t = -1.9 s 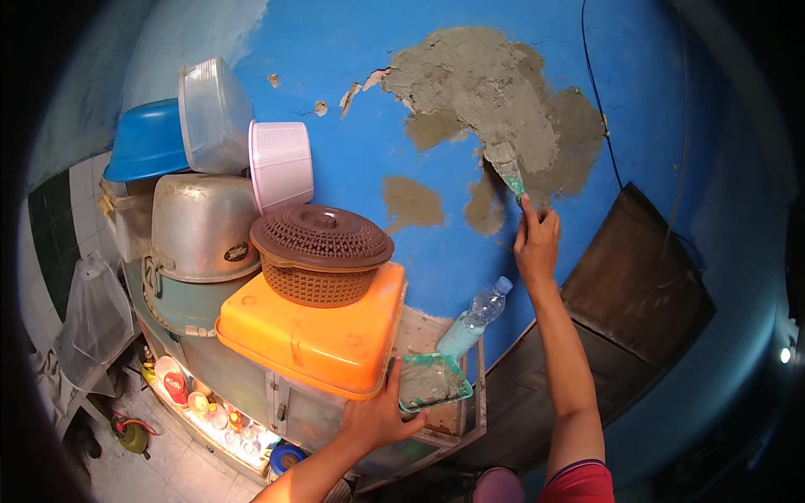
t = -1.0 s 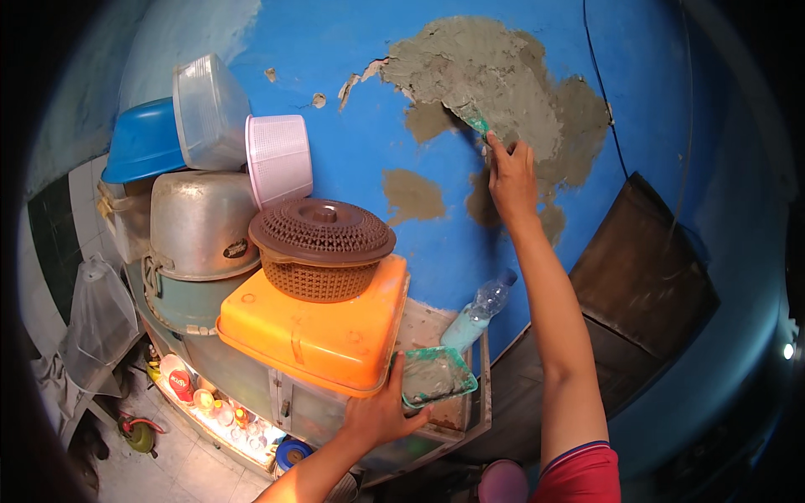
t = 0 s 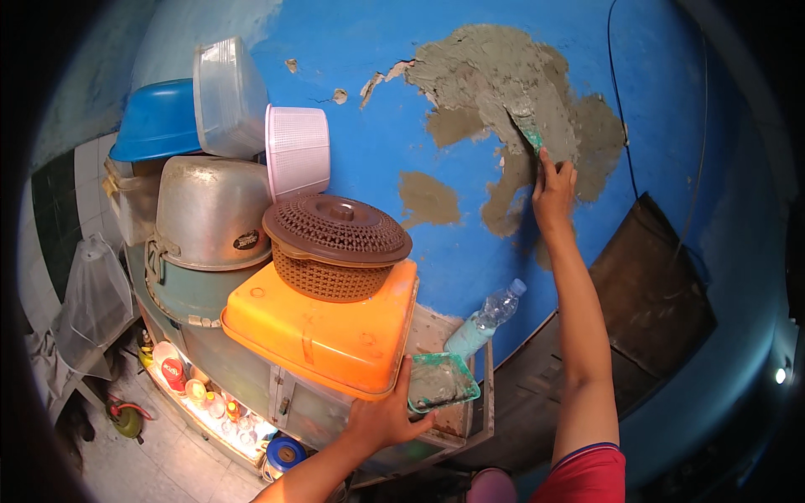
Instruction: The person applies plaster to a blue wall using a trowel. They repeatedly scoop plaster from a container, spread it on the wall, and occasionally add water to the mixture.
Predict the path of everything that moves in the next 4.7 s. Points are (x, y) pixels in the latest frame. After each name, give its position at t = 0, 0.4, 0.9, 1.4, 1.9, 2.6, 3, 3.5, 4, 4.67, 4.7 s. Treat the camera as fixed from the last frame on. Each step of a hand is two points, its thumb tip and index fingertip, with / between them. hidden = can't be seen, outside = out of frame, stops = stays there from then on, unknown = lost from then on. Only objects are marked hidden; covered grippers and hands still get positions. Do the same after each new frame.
green putty knife: (536, 141) (541, 109) (552, 108) (539, 131) (524, 146) (542, 150) (542, 185) (527, 177) (542, 156) (524, 379) (519, 385)
right hand: (542, 171)/(541, 149) (544, 140)/(546, 120) (550, 137)/(555, 118) (536, 164)/(543, 145) (520, 177)/(528, 155) (540, 183)/(544, 160) (539, 214)/(542, 193) (532, 212)/(530, 185) (541, 184)/(542, 164) (532, 397)/(541, 379) (523, 407)/(531, 390)

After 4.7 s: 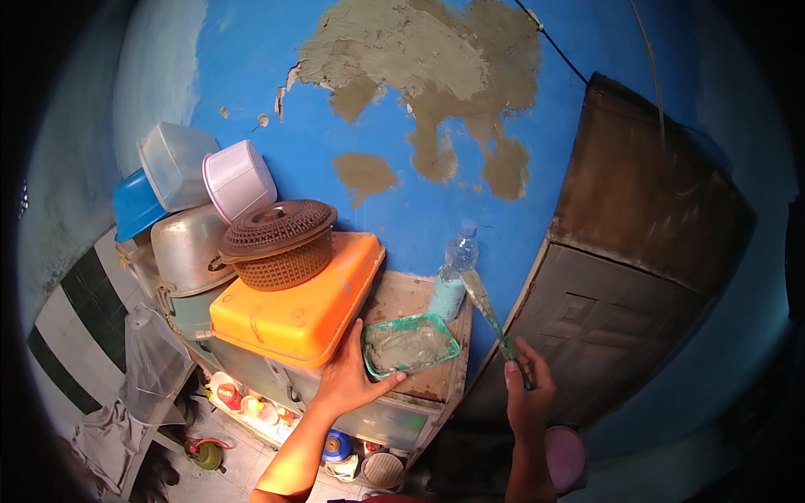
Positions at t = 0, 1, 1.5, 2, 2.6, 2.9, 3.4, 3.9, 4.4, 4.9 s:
green putty knife: (502, 337) (478, 346) (456, 356) (448, 360) (442, 364) (440, 365) (430, 358) (433, 357) (469, 335) (449, 225)
left hand: (400, 379)/(353, 323) (396, 381)/(362, 313) (395, 383)/(366, 313) (393, 386)/(366, 314) (394, 385)/(367, 314) (395, 384)/(367, 315) (396, 384)/(365, 314) (398, 383)/(364, 313) (400, 378)/(358, 319) (350, 448)/(335, 417)
right hand: (510, 362)/(519, 340) (503, 368)/(505, 351) (480, 358)/(475, 346) (469, 371)/(464, 357) (459, 371)/(455, 361) (453, 370)/(450, 361) (443, 370)/(445, 353) (453, 368)/(445, 350) (489, 347)/(485, 336) (471, 252)/(469, 243)

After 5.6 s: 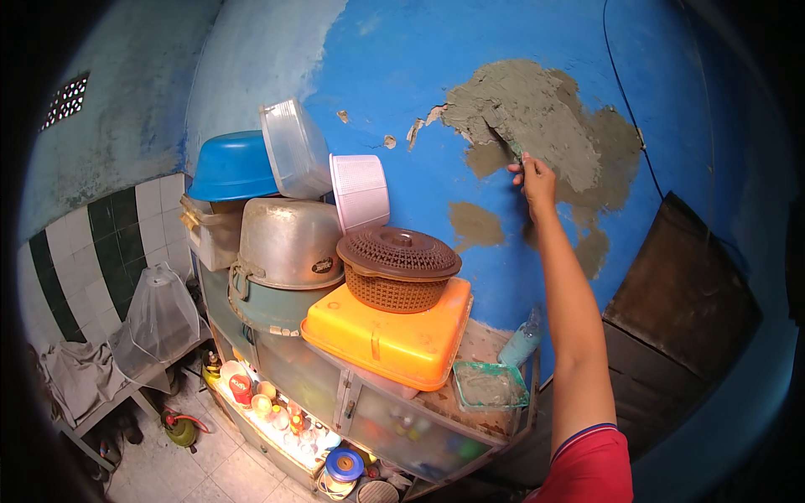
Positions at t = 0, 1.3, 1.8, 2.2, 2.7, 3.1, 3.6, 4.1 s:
green putty knife: (516, 151) (537, 148) (522, 142) (516, 124) (548, 148) (472, 172) (469, 203) (455, 181)
right hand: (522, 153)/(515, 164) (548, 157)/(548, 151) (532, 172)/(526, 146) (525, 150)/(520, 129) (555, 180)/(552, 157) (496, 192)/(483, 175) (494, 225)/(478, 206) (467, 209)/(464, 189)

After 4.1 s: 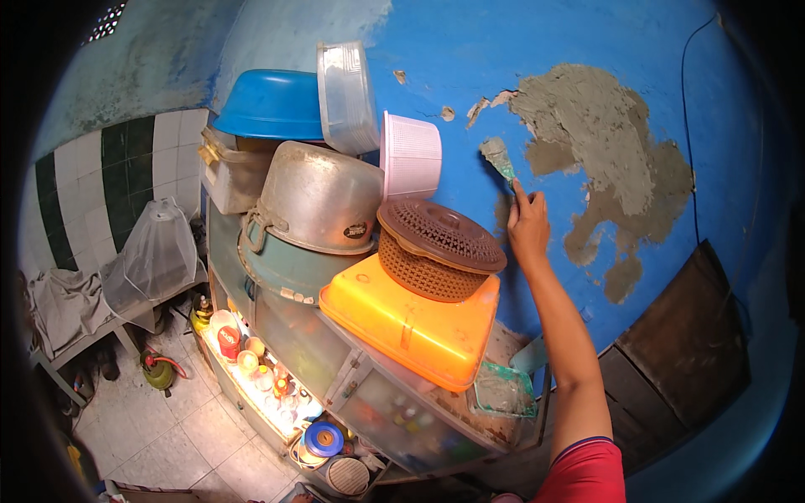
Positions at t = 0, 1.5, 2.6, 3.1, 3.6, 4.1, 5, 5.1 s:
green putty knife: (508, 172) (578, 175) (587, 181) (558, 150) (556, 139) (579, 167) (593, 207) (591, 236)
left hand: (261, 492)/(260, 502) (271, 480)/(270, 476) (483, 425)/(488, 398) (484, 420)/(486, 395) (484, 420)/(486, 399) (484, 418)/(484, 399) (483, 417)/(484, 390) (482, 417)/(480, 378)
right hand: (514, 204)/(515, 182) (580, 211)/(581, 184) (590, 212)/(590, 186) (564, 184)/(561, 157) (564, 176)/(560, 147) (578, 188)/(584, 176) (599, 215)/(596, 228) (599, 244)/(594, 256)

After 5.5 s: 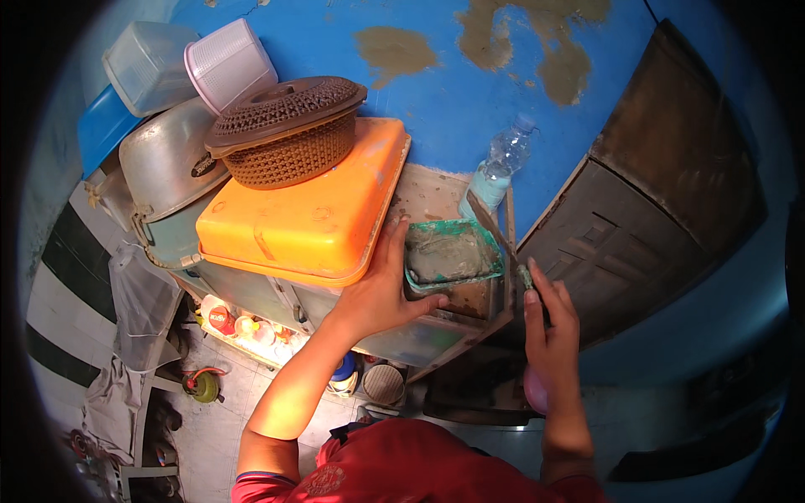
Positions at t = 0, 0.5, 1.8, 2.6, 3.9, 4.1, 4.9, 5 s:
green putty knife: (517, 263) (475, 298) (468, 304) (467, 310) (476, 306) (474, 306) (465, 334) (465, 336)
left hand: (437, 302)/(401, 219) (436, 293)/(406, 217) (439, 286)/(409, 222) (435, 278)/(392, 212) stops
right hand: (530, 295)/(532, 261) (477, 344)/(487, 305) (462, 349)/(476, 311) (461, 357)/(471, 320) (486, 326)/(477, 332) (481, 327)/(471, 333) (475, 352)/(465, 362) (474, 357)/(464, 367)

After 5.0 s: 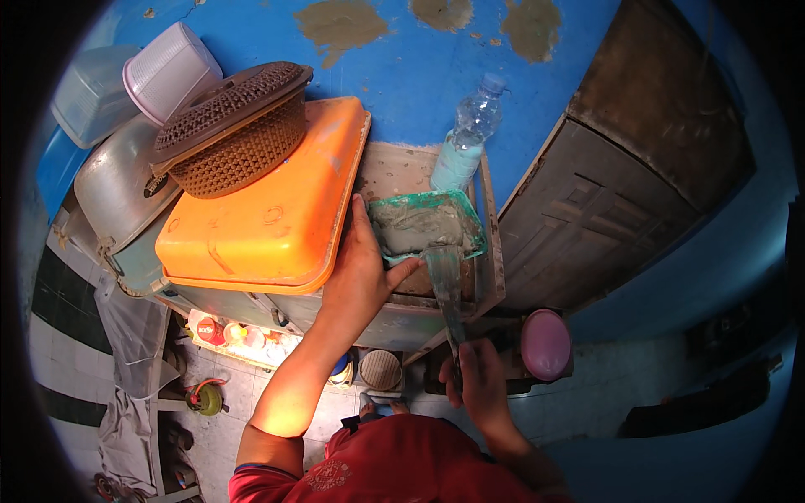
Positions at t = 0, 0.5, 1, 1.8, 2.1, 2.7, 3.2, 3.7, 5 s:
green putty knife: (453, 322) (520, 286) (508, 238) (494, 236) (465, 248) (462, 248) (462, 249) (467, 247) (458, 229)
left hand: (410, 262)/(352, 195) (414, 264)/(359, 194) (418, 266)/(366, 190) (419, 271)/(372, 189) (416, 273)/(370, 189) (414, 276)/(370, 191) (412, 277)/(370, 190) (414, 277)/(370, 192) (405, 275)/(364, 188)
right hand: (465, 344)/(456, 355) (537, 305)/(533, 307) (533, 229)/(530, 232) (511, 234)/(499, 234) (476, 271)/(476, 252) (483, 266)/(482, 249) (485, 270)/(484, 253) (486, 268)/(486, 251) (482, 247)/(473, 231)

